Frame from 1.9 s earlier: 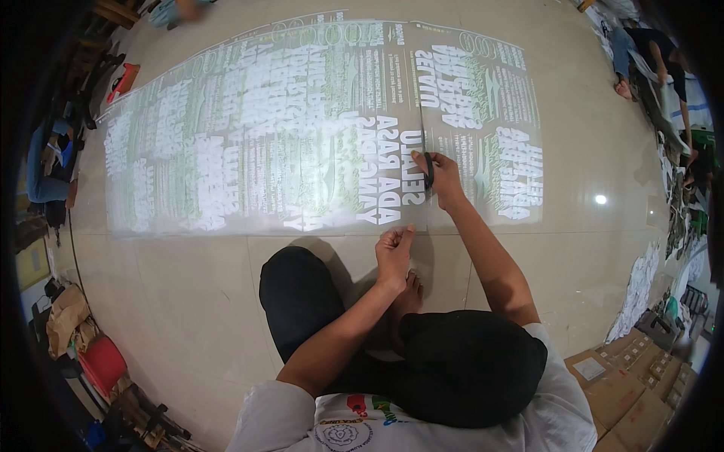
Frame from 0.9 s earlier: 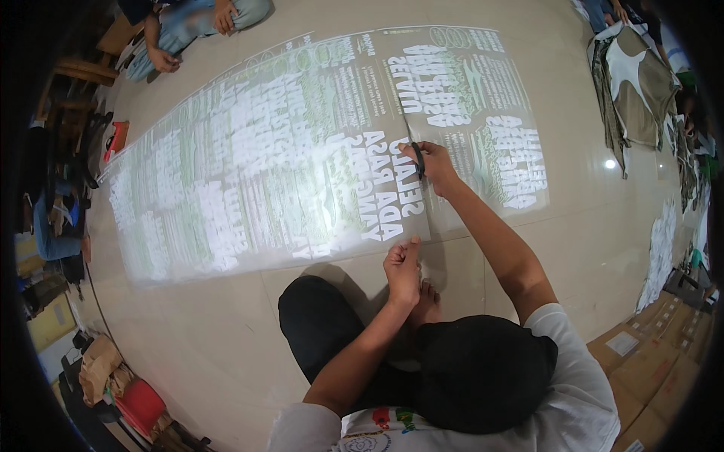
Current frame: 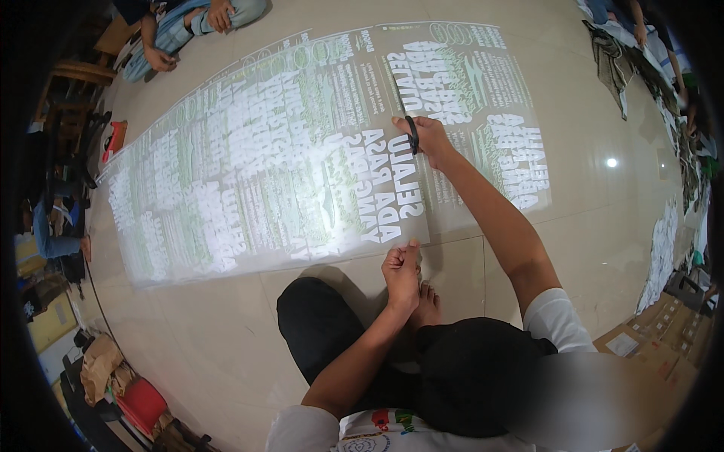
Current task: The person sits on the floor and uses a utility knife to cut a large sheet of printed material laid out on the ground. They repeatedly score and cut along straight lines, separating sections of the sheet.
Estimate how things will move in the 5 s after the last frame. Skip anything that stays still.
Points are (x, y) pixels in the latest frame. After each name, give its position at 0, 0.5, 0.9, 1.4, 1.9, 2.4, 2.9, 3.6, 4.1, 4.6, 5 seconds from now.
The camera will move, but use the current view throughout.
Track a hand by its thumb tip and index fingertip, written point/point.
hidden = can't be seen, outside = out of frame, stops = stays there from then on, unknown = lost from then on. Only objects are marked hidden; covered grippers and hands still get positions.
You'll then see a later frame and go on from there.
black-handled scissors: (408, 122) (406, 108) (403, 94) (398, 81) (394, 66) (396, 59) (398, 54) (404, 33) (437, 182) (436, 141) (551, 143)
short translucent printed film sheet: (353, 137) (351, 136) (349, 134) (349, 131) (348, 125) (343, 121) (345, 122) (347, 120) (359, 129) (370, 135) (462, 115)
left hand: (414, 241)/(414, 253) (414, 242)/(416, 252) (414, 243)/(414, 256) (416, 244)/(416, 255) (415, 246)/(413, 262) (416, 247)/(416, 260) (420, 253)/(422, 264) (420, 248)/(424, 256) (423, 247)/(427, 248) (334, 232)/(340, 224) (415, 209)/(409, 201)
right hand: (395, 121)/(401, 129) (392, 107)/(400, 117) (389, 94)/(399, 105) (385, 80)/(394, 91) (379, 65)/(387, 76) (378, 53)/(385, 63) (379, 42)/(385, 52) (390, 20)/(395, 29) (423, 193)/(431, 185) (428, 158)/(433, 137) (540, 152)/(547, 141)

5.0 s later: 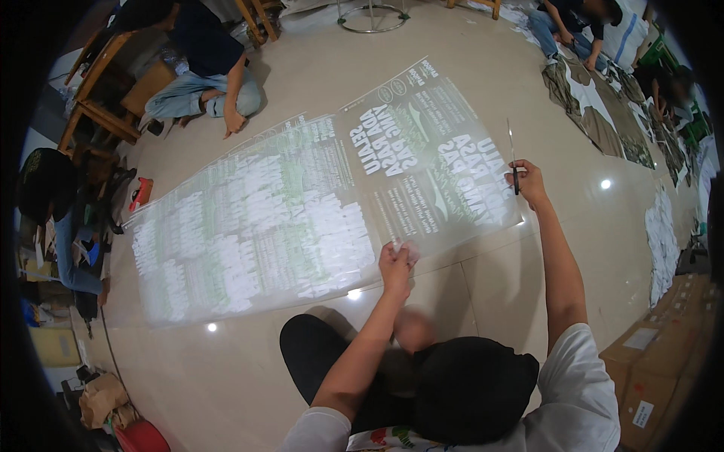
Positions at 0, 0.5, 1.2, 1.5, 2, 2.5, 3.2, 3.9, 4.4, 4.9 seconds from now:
black-handled scissors: (514, 166) (518, 180) (514, 183) (511, 180) (477, 240) (389, 258) (363, 220) (363, 211) (356, 157) (460, 169)
long translucent printed film sheet: (249, 226) (249, 226) (249, 226) (249, 226) (249, 226) (237, 241) (230, 242) (232, 242) (250, 227) (287, 220)
left hand: (406, 246)/(400, 241) (418, 246)/(413, 239) (414, 245)/(410, 241) (409, 248)/(403, 241) (365, 291)/(364, 295) (353, 282)/(355, 280) (328, 273)/(335, 269) (312, 280)/(328, 277) (275, 271)/(278, 262) (343, 268)/(345, 258)
right hand: (506, 177)/(510, 166) (510, 186)/(515, 179) (508, 187)/(514, 183) (508, 184)/(514, 178) (471, 240)/(480, 228) (378, 265)/(387, 261) (354, 234)/(361, 222) (354, 225)/(360, 214) (348, 176)/(355, 161) (447, 183)/(453, 168)

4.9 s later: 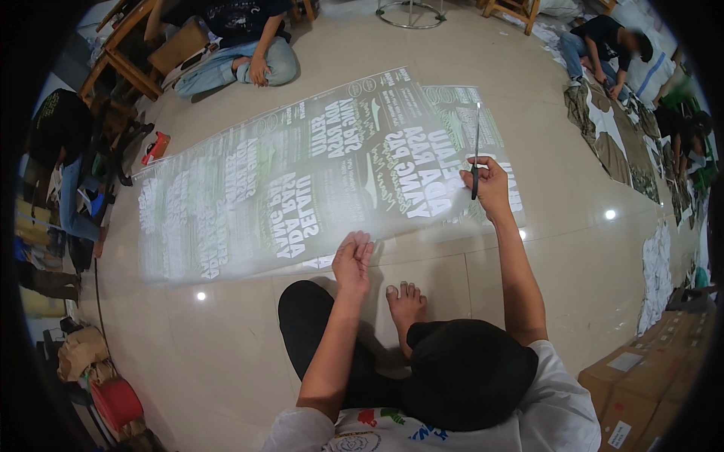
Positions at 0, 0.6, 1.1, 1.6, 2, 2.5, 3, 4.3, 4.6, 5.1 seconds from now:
black-handled scissors: (475, 164) (480, 178) (493, 172) (498, 179) (502, 178) (505, 191) (405, 285) (383, 266) stops
left hand: (351, 242)/(354, 233) (359, 245)/(363, 243) (351, 243)/(356, 242) (348, 243)/(351, 244) (345, 239)/(343, 240) (351, 241)/(349, 243) (366, 241)/(371, 242) (373, 238)/(375, 244) stops
right hand: (462, 174)/(469, 162) (468, 187)/(475, 178) (481, 180)/(489, 172) (487, 186)/(494, 179) (490, 184)/(497, 178) (497, 195)/(506, 191) (397, 289)/(400, 285) (374, 267)/(380, 268) stops

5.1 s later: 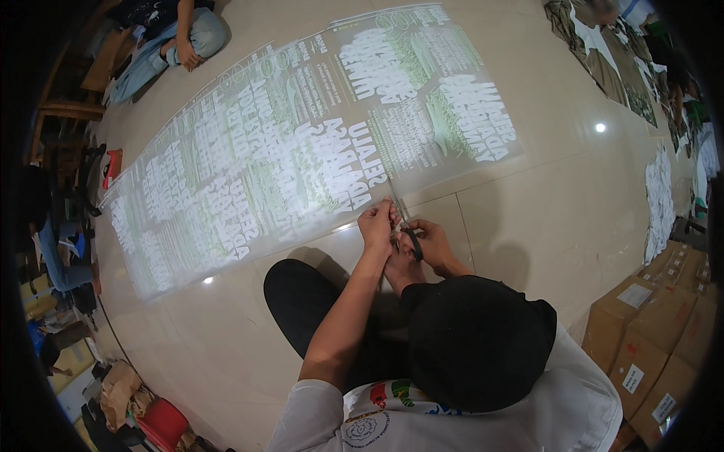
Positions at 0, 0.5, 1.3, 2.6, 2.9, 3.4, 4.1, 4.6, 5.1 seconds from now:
black-handled scissors: (407, 229) (409, 225) (406, 215) (400, 177) (395, 166) (387, 149) (383, 133) (376, 120) (374, 118)
long translucent printed film sheet: (299, 133) (300, 131) (298, 130) (288, 138) stops
right hand: (399, 234)/(404, 232) (398, 228)/(402, 227) (397, 215)/(402, 221) (384, 175)/(394, 184) (382, 165)/(391, 174) (374, 150)/(384, 159) (368, 133)/(379, 141) (360, 121)/(372, 130) (358, 118)/(370, 127)

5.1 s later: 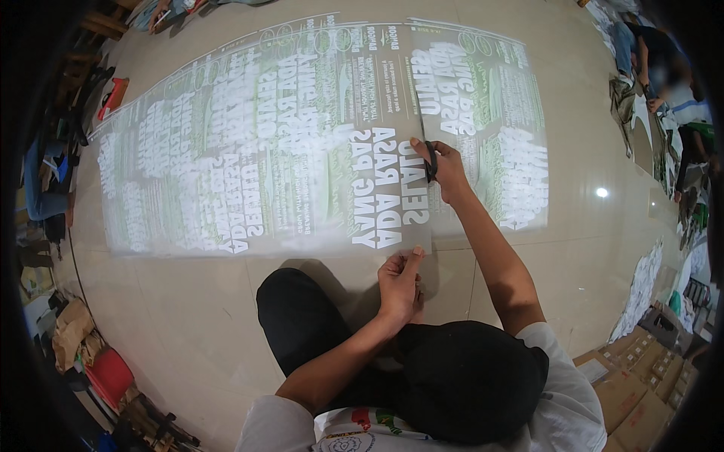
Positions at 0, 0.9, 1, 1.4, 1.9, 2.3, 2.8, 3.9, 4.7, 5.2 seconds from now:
black-handled scissors: (429, 146) (426, 127) (425, 124) (424, 113) (420, 95) (417, 78) (415, 61) (412, 13) (423, 119) (450, 92)
long translucent printed film sheet: (325, 131) (321, 130) (320, 131) (317, 131) (313, 131) (307, 135) (298, 134) (282, 137) (278, 145) (306, 147)
left hand: (417, 248)/(422, 258) (417, 253)/(422, 260) (416, 253)/(421, 262) (415, 253)/(416, 270) (415, 259)/(417, 271) (416, 267)/(418, 273) (413, 267)/(421, 276) (415, 271)/(421, 277) (401, 247)/(411, 248) (321, 228)/(338, 221)
right hand: (414, 141)/(419, 152) (411, 122)/(418, 134) (409, 118)/(416, 130) (408, 110)/(415, 122) (404, 91)/(411, 105) (403, 73)/(408, 88) (399, 57)/(408, 72) outside/(403, 13) (408, 125)/(413, 124) (440, 102)/(450, 93)

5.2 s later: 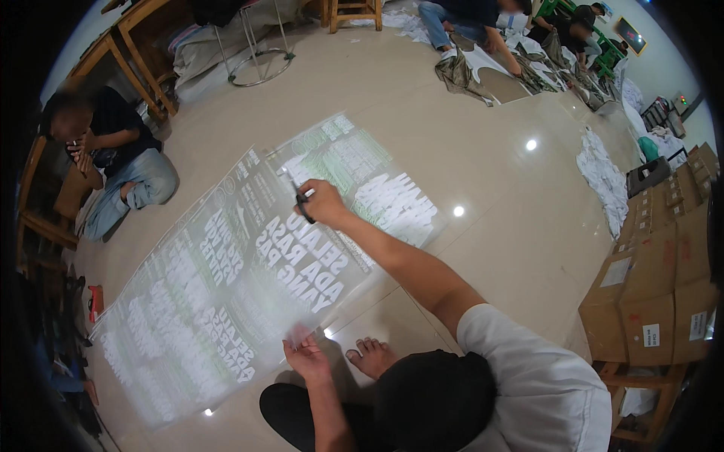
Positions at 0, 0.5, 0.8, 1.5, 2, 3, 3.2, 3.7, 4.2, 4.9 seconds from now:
black-handled scissors: (299, 197) (392, 152) (391, 161) (396, 166) (376, 342) (348, 334) (349, 334) (348, 334) (348, 335) (338, 325)
long translucent printed film sheet: (238, 288) (263, 270) (258, 267) (255, 272) (252, 273) (248, 277) (245, 280) stops
left hand: (283, 338)/(293, 328) (303, 326)/(302, 323) (308, 324)/(308, 323) (320, 327)/(321, 325) (323, 320)/(325, 320) (325, 320)/(321, 319) (325, 319)/(322, 320) (327, 320)/(323, 320) (325, 315)/(332, 322) (324, 316)/(329, 323)
right hand: (296, 209)/(300, 198) (382, 164)/(387, 155) (384, 172)/(389, 164) (390, 174)/(398, 165) (375, 353)/(378, 346) (339, 340)/(346, 339) (341, 340)/(347, 339) (341, 340)/(347, 338) (339, 340)/(348, 339) (327, 327)/(337, 330)

